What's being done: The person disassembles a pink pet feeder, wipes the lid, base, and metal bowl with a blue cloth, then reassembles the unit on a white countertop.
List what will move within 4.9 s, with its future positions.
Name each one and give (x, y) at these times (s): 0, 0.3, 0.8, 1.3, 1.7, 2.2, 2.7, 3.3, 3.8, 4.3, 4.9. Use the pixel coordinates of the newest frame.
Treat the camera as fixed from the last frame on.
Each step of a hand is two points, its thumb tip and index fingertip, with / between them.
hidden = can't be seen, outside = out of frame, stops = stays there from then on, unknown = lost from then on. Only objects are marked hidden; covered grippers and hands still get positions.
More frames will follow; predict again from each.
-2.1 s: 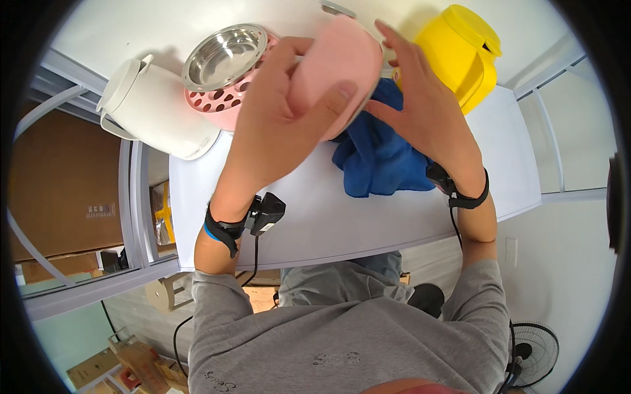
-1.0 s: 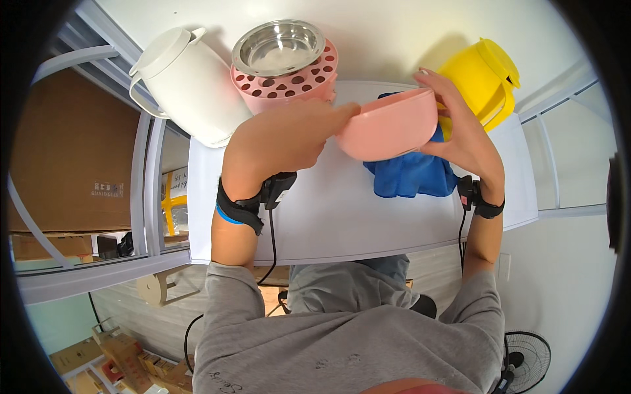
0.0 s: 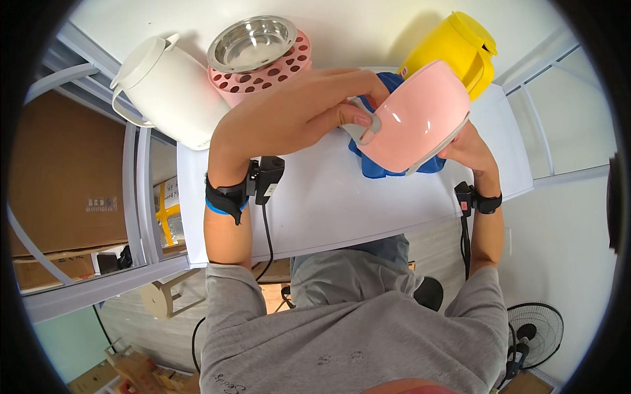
pink domed lid with gray trim: (416, 118) (425, 121) (454, 145) (473, 137) (475, 126) (469, 122) (477, 123) stops
blue cloth: (375, 158) (375, 158) (375, 158) (401, 125) (400, 124) (396, 125) (374, 115) (360, 105) (384, 98) (372, 84) (362, 122)
stainless steel bowl: (251, 44) (251, 44) (251, 44) (251, 44) (251, 44) (251, 44) (243, 40) (288, 28) (361, 129) (343, 143) (332, 133)
left hand: (363, 116)/(382, 103) (381, 103)/(386, 105) (400, 143)/(403, 112) (381, 176)/(397, 144) (380, 176)/(396, 145) (375, 172)/(390, 143) (312, 62)/(314, 41) (286, 59)/(293, 48) (332, 165)/(337, 162) (315, 167)/(328, 166) (327, 156)/(329, 132)
right hand: (435, 151)/(423, 88) (442, 154)/(437, 95) (477, 163)/(469, 121) (487, 136)/(487, 133) (490, 113)/(489, 124) (481, 115)/(494, 120) (389, 158)/(380, 100) (378, 125)/(357, 95) (370, 112)/(358, 88) (394, 95)/(369, 83) (384, 138)/(362, 119)

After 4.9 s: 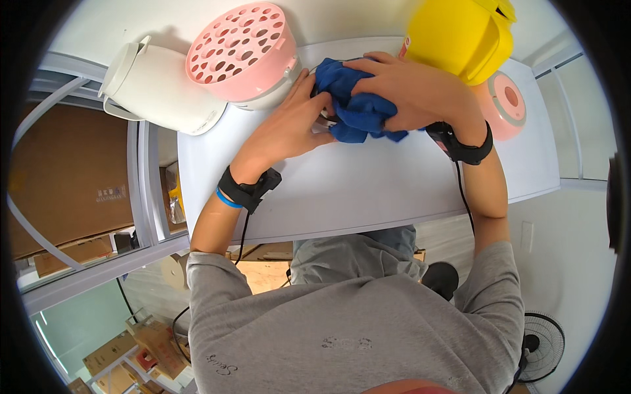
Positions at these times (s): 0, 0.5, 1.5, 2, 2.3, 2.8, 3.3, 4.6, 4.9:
blue cloth: (355, 100) (364, 115) (366, 109) (371, 129) (369, 128) (387, 118) (365, 107) (360, 79) (356, 95)
stainless steel bowl: (333, 110) (348, 95) (353, 96) (358, 90) (353, 93) (356, 107) (354, 108) (343, 91) (339, 80)
left hand: (326, 135)/(327, 110) (333, 134)/(339, 65) (347, 139)/(335, 62) (340, 134)/(334, 63) (340, 144)/(343, 71) (340, 143)/(335, 69) (340, 132)/(337, 61) (324, 92)/(329, 45) (318, 91)/(329, 46)
right hand: (389, 117)/(363, 96) (366, 126)/(342, 86) (357, 106)/(344, 85) (369, 142)/(355, 97) (375, 139)/(348, 102) (395, 123)/(382, 89) (369, 108)/(349, 75) (378, 82)/(342, 44) (375, 100)/(328, 65)

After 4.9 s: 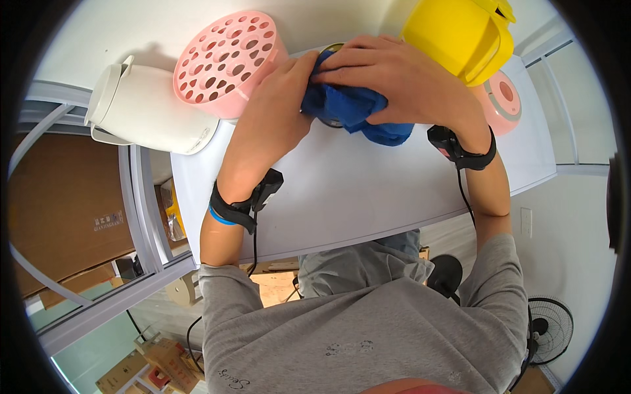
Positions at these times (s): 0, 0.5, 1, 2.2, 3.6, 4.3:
blue cloth: (353, 103) (377, 110) (362, 86) (345, 122) (360, 102) (352, 137)
stainless steel bowl: (332, 87) (337, 86) (334, 89) (335, 77) (317, 89) (323, 82)
left hand: (313, 101)/(322, 53) (322, 99)/(323, 55) (303, 85)/(319, 52) (302, 79)/(319, 53) (299, 78)/(291, 74) (300, 76)/(292, 74)
right hand: (372, 106)/(323, 75) (385, 104)/(361, 73) (386, 90)/(342, 56) (376, 129)/(325, 108) (372, 104)/(344, 67) (376, 144)/(337, 120)

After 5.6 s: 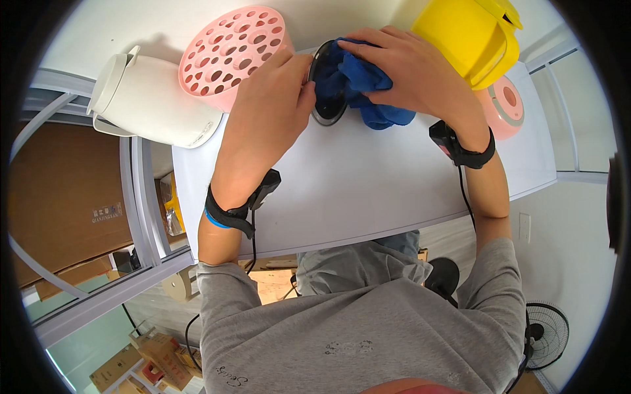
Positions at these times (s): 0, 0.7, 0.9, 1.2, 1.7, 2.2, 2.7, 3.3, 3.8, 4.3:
blue cloth: (365, 85) (348, 114) (349, 101) (357, 123) (360, 116) (407, 109) (383, 91) (383, 98) (385, 92) (377, 89)
stainless steel bowl: (329, 84) (333, 76) (328, 85) (331, 85) (333, 84) (335, 93) (343, 109) (327, 111) (334, 80) (336, 95)
left hand: (306, 82)/(308, 67) (307, 81)/(309, 69) (306, 81)/(309, 64) (306, 83)/(308, 74) (304, 80)/(310, 64) (303, 80)/(319, 67) (317, 82)/(331, 76) (331, 90)/(333, 71) (319, 87)/(330, 45) (312, 87)/(327, 35)
right hand: (374, 83)/(342, 43) (364, 111)/(323, 80) (365, 99)/(332, 64) (377, 123)/(336, 95) (371, 115)/(339, 88) (420, 110)/(407, 68) (401, 97)/(378, 59) (417, 107)/(372, 73) (415, 104)/(374, 65) (392, 96)/(355, 48)

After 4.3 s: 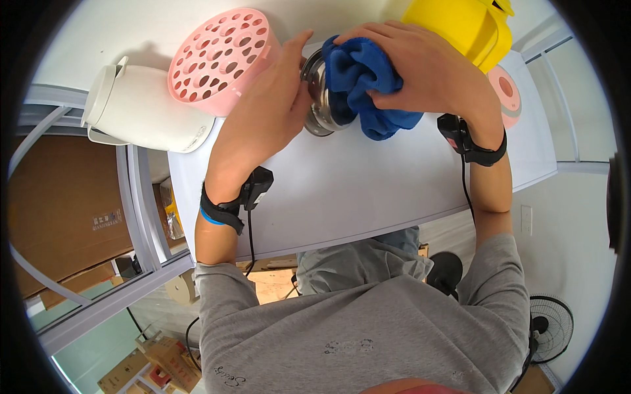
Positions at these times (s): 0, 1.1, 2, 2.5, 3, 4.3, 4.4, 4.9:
blue cloth: (367, 85) (367, 88) (361, 134) (358, 124) (355, 89) (360, 91) (366, 88) (362, 97)
stainless steel bowl: (325, 93) (321, 92) (306, 83) (311, 76) (315, 79) (313, 84) (320, 83) (310, 89)
left hand: (301, 86)/(313, 32) (298, 81)/(315, 41) (298, 69)/(298, 56) (301, 70)/(306, 39) (317, 100)/(318, 49) (324, 113)/(318, 92) (325, 117)/(320, 94) (332, 111)/(325, 89)
right hand: (383, 91)/(343, 44) (376, 95)/(342, 44) (377, 129)/(338, 100) (388, 125)/(327, 89) (380, 86)/(328, 53) (382, 97)/(337, 59) (385, 94)/(342, 55) (382, 98)/(336, 64)

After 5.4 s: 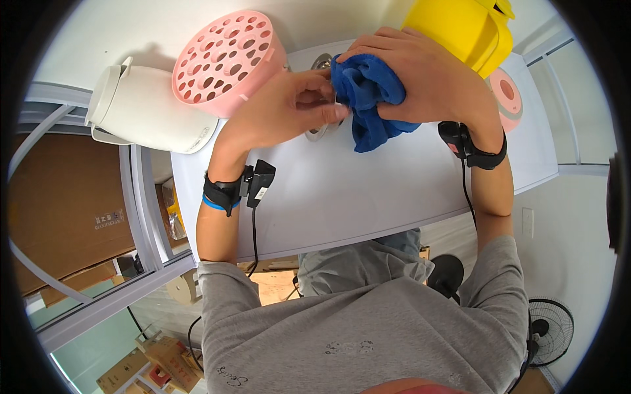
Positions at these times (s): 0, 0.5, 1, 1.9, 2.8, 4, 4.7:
blue cloth: (368, 97) (370, 77) (366, 58) (337, 95) (361, 49) (333, 69) (341, 117)
stainless steel bowl: (323, 97) (327, 71) (301, 45) (279, 21) (287, 56) (285, 52) (336, 60)
left hand: (337, 118)/(335, 99) (327, 104)/(324, 84) (271, 66)/(278, 50) (271, 31)/(278, 19) (250, 43)/(266, 57) (253, 32)/(273, 47) (320, 93)/(316, 74)
right hand: (388, 100)/(347, 62) (385, 81)/(346, 41) (377, 67)/(354, 17) (355, 116)/(316, 52) (366, 63)/(339, 14) (349, 66)/(327, 34) (345, 123)/(325, 79)

